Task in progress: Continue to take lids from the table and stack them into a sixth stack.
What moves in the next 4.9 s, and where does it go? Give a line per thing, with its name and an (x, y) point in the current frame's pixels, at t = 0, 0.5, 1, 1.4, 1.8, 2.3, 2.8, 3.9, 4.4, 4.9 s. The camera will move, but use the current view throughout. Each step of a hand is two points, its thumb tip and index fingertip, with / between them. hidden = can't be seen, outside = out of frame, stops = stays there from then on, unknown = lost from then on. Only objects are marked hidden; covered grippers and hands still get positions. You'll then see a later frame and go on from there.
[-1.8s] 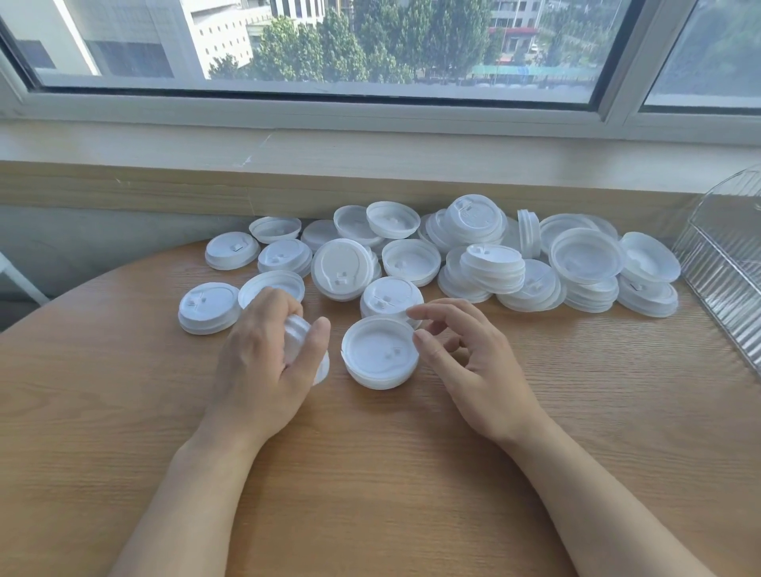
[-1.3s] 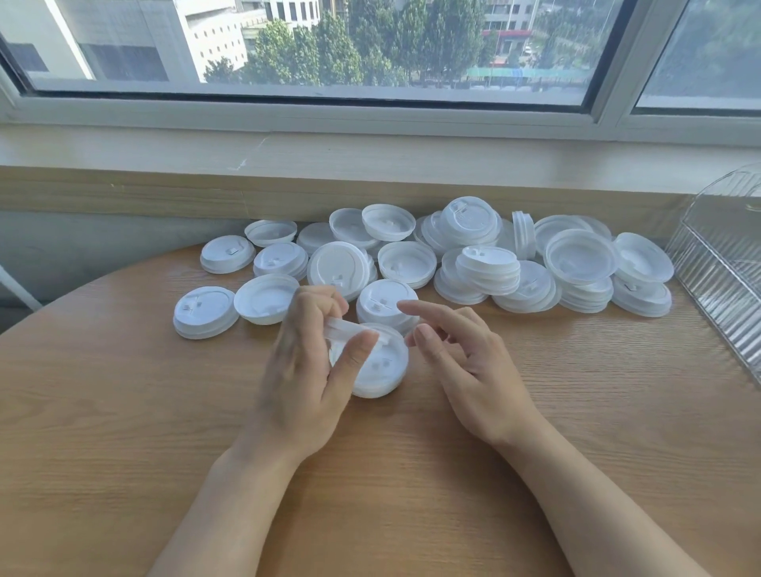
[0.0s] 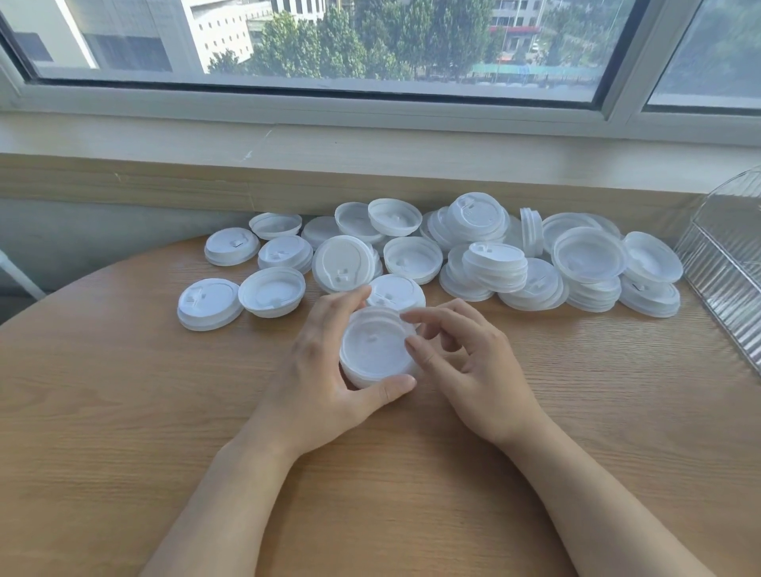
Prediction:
stack of white plastic lids: (377, 355) (351, 338) (356, 333) (374, 320) (379, 321) (378, 320) (382, 323) (400, 328) (396, 324) (383, 320)
white plastic cup lid: (394, 294) (389, 298) (430, 331) (451, 303) (436, 303) (446, 298) (461, 294) (400, 318) hidden hidden
few nested white lids: hidden hidden hidden hidden hidden hidden (451, 324) (451, 324) (451, 314) (448, 290)
left hand: (413, 380)/(372, 289) (382, 356)/(344, 293) (395, 359)/(345, 282) (403, 345)/(359, 271) (408, 357)/(370, 270) (409, 359)/(371, 271) (414, 371)/(379, 273) (410, 351)/(390, 282) (425, 366)/(386, 266) (417, 365)/(379, 269)
right hand: (411, 340)/(404, 320) (414, 348)/(400, 295) (403, 349)/(425, 294) (428, 305)/(458, 271) (450, 288)/(440, 263) (418, 319)/(451, 264) (430, 309)/(475, 248) (411, 324)/(420, 285) (433, 337)/(447, 279) (437, 305)/(458, 270)

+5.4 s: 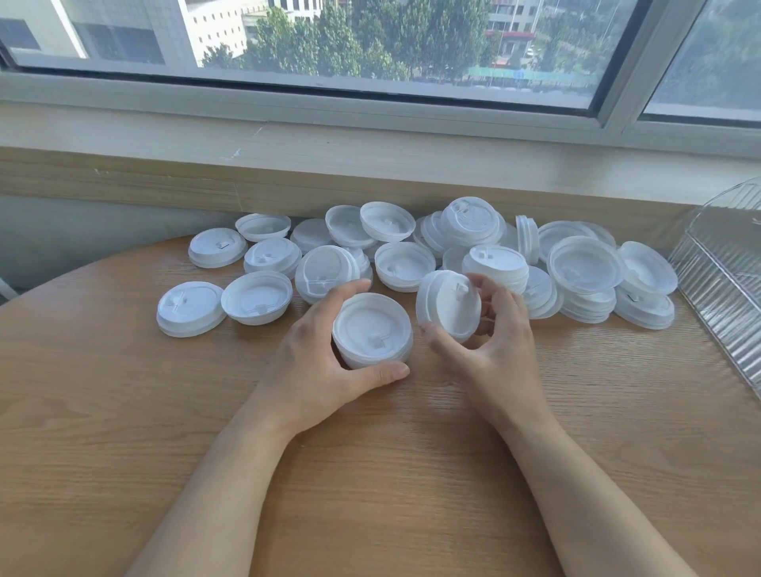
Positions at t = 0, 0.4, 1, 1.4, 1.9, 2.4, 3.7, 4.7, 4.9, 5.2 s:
stack of white plastic lids: (372, 332) (373, 333) (373, 334) (373, 333) (375, 343) (388, 340) stops
few nested white lids: (449, 306) (454, 302) (464, 303) (469, 307) (407, 313) (388, 332) hidden hidden hidden hidden
white plastic cup lid: hidden hidden hidden (419, 305) (419, 305) (419, 305) (429, 274) (384, 323) hidden hidden
left hand: (409, 377)/(375, 283) (408, 379)/(375, 284) (409, 379)/(377, 287) (409, 379)/(377, 288) (417, 393)/(383, 279) (415, 393)/(381, 281) (409, 375)/(381, 287) (406, 365)/(383, 278) (412, 366)/(384, 280) (413, 370)/(381, 281)
right hand: (422, 328)/(458, 276) (429, 319)/(474, 285) (438, 319)/(476, 271) (440, 318)/(474, 267) (396, 352)/(424, 322) (411, 330)/(413, 310) (441, 311)/(432, 296) (422, 316)/(410, 288) (422, 317)/(408, 293) (419, 319)/(408, 295)

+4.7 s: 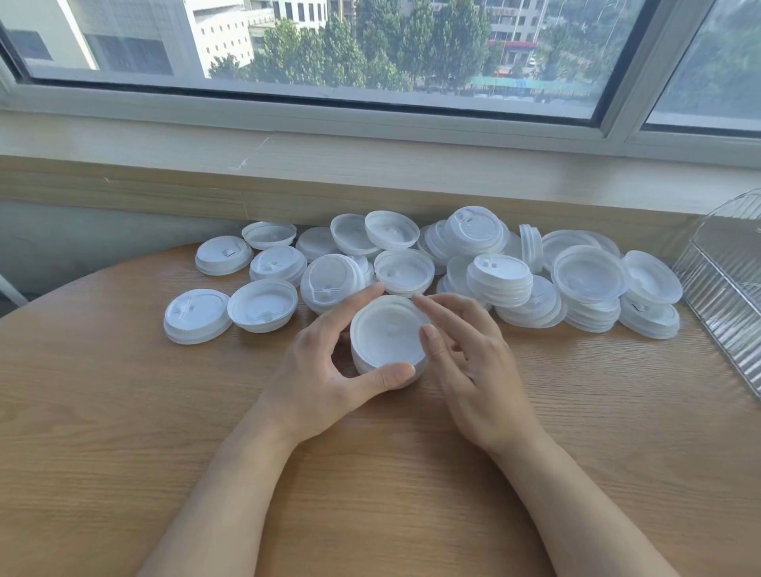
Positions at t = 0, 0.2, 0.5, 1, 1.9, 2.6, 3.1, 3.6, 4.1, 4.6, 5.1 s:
nested white plastic lids: (499, 275) (499, 275) (499, 275) (499, 275) (441, 310) (442, 311) (449, 326) (440, 321) (443, 318) (438, 312) (404, 298)
right hand: (427, 325)/(415, 297) (426, 325)/(413, 301) (424, 327)/(413, 303) (494, 309)/(528, 262) (452, 325)/(453, 290) (434, 332)/(437, 305) (429, 346)/(435, 348) (448, 333)/(447, 341) (449, 330)/(448, 340) (445, 335)/(443, 334) (426, 327)/(422, 327)

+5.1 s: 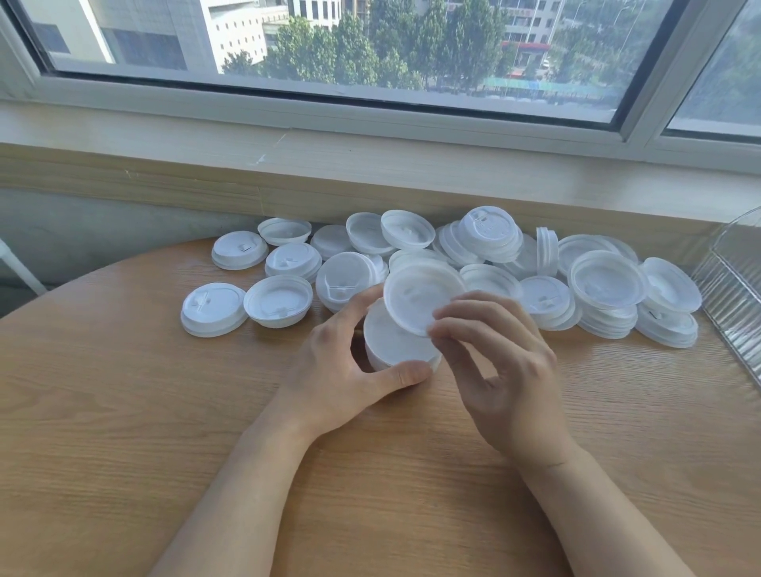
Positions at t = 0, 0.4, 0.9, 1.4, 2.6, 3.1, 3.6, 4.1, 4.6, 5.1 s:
nested white plastic lids: (423, 297) (403, 322) (407, 324) hidden hidden hidden hidden hidden hidden hidden
white plastic cup lid: (490, 283) (490, 283) (490, 283) (490, 283) (409, 316) (409, 319) hidden hidden hidden hidden
white plastic sip lid: hidden hidden (473, 290) (473, 290) (473, 290) (473, 290) (473, 290) (473, 290) (468, 332) (481, 309)
left hand: (432, 374)/(400, 289) (429, 372)/(394, 277) (428, 360)/(403, 286) (427, 352)/(400, 283) (432, 370)/(397, 280) (422, 355)/(403, 285) (422, 363)/(402, 282) (417, 351)/(387, 278) (420, 354)/(388, 277) (423, 358)/(393, 280)
right hand: (444, 328)/(439, 327) (440, 333)/(432, 316) (440, 330)/(434, 295) (489, 328)/(482, 312) (446, 336)/(438, 326) (456, 317)/(441, 291) (439, 329)/(434, 298) (459, 335)/(471, 294) (440, 348)/(471, 296) (457, 316)/(477, 286)

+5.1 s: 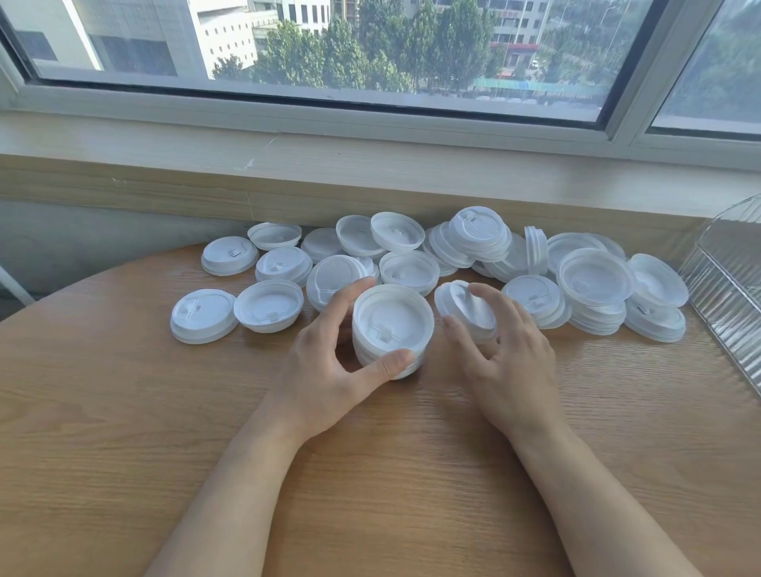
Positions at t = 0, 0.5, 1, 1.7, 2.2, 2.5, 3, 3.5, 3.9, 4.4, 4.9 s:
white plastic sip lid: (466, 309) (444, 309) (455, 290) (405, 316) (398, 323) (395, 319) hidden hidden hidden hidden hidden
white plastic sip lid: (535, 300) (535, 300) (535, 300) (535, 300) (535, 300) (535, 300) (535, 300) (469, 322) (469, 315) (456, 304) (452, 294)
white plastic cup lid: hidden hidden hidden hidden hidden hidden hidden (493, 310) (492, 329) stops
left hand: (413, 359)/(382, 283) (415, 366)/(386, 282) (415, 365)/(386, 285) (419, 371)/(394, 289) (407, 348)/(386, 276) (411, 354)/(381, 265) (418, 362)/(388, 279) stops
right hand: (446, 317)/(466, 287) (450, 320)/(448, 291) (489, 298)/(504, 293) (446, 322)/(441, 312) (436, 326)/(438, 287) (433, 329)/(431, 287) (497, 310)/(518, 276) (446, 333)/(491, 281) (442, 335)/(480, 282) (437, 333)/(451, 284) (447, 321)/(464, 287)

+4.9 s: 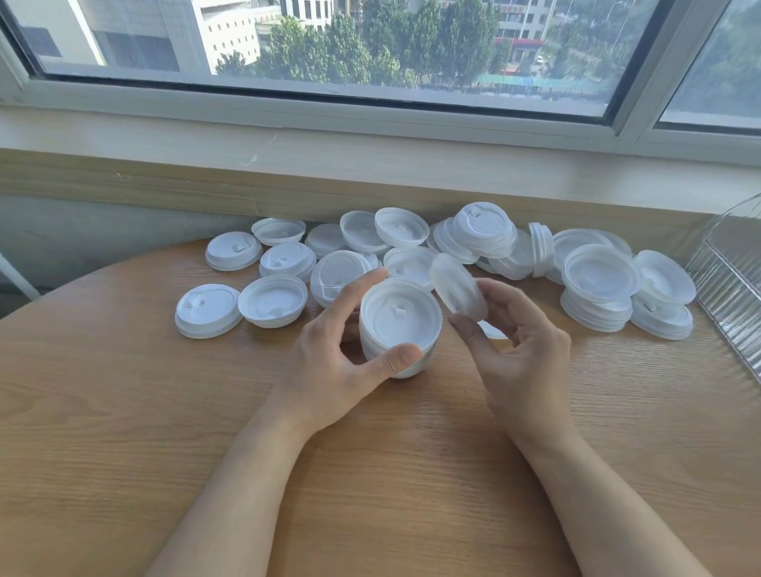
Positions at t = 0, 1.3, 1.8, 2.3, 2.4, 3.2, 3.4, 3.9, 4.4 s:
stack of white plastic lids: (400, 326) (402, 323) (400, 325) (402, 326) (402, 324) (402, 324) (404, 325) (410, 329) (419, 328)
white plastic sip lid: (459, 288) (405, 307) hidden hidden hidden hidden hidden hidden hidden
white plastic cup lid: (495, 327) (495, 327) (495, 327) (484, 313) (485, 311) (486, 300) (471, 283) (435, 304) (429, 310)
left hand: (420, 356)/(393, 274) (413, 344)/(384, 259) (411, 341)/(392, 276) (410, 341)/(392, 273) (412, 341)/(391, 272) (412, 341)/(393, 271) (415, 345)/(394, 268) (431, 363)/(403, 269) (402, 330)/(398, 276)
right hand: (452, 317)/(470, 283) (430, 328)/(430, 279) (449, 315)/(455, 275) (460, 332)/(509, 285) (457, 327)/(510, 282) (459, 314)/(502, 268) (454, 311)/(489, 260) (423, 339)/(452, 270) (427, 332)/(447, 269)

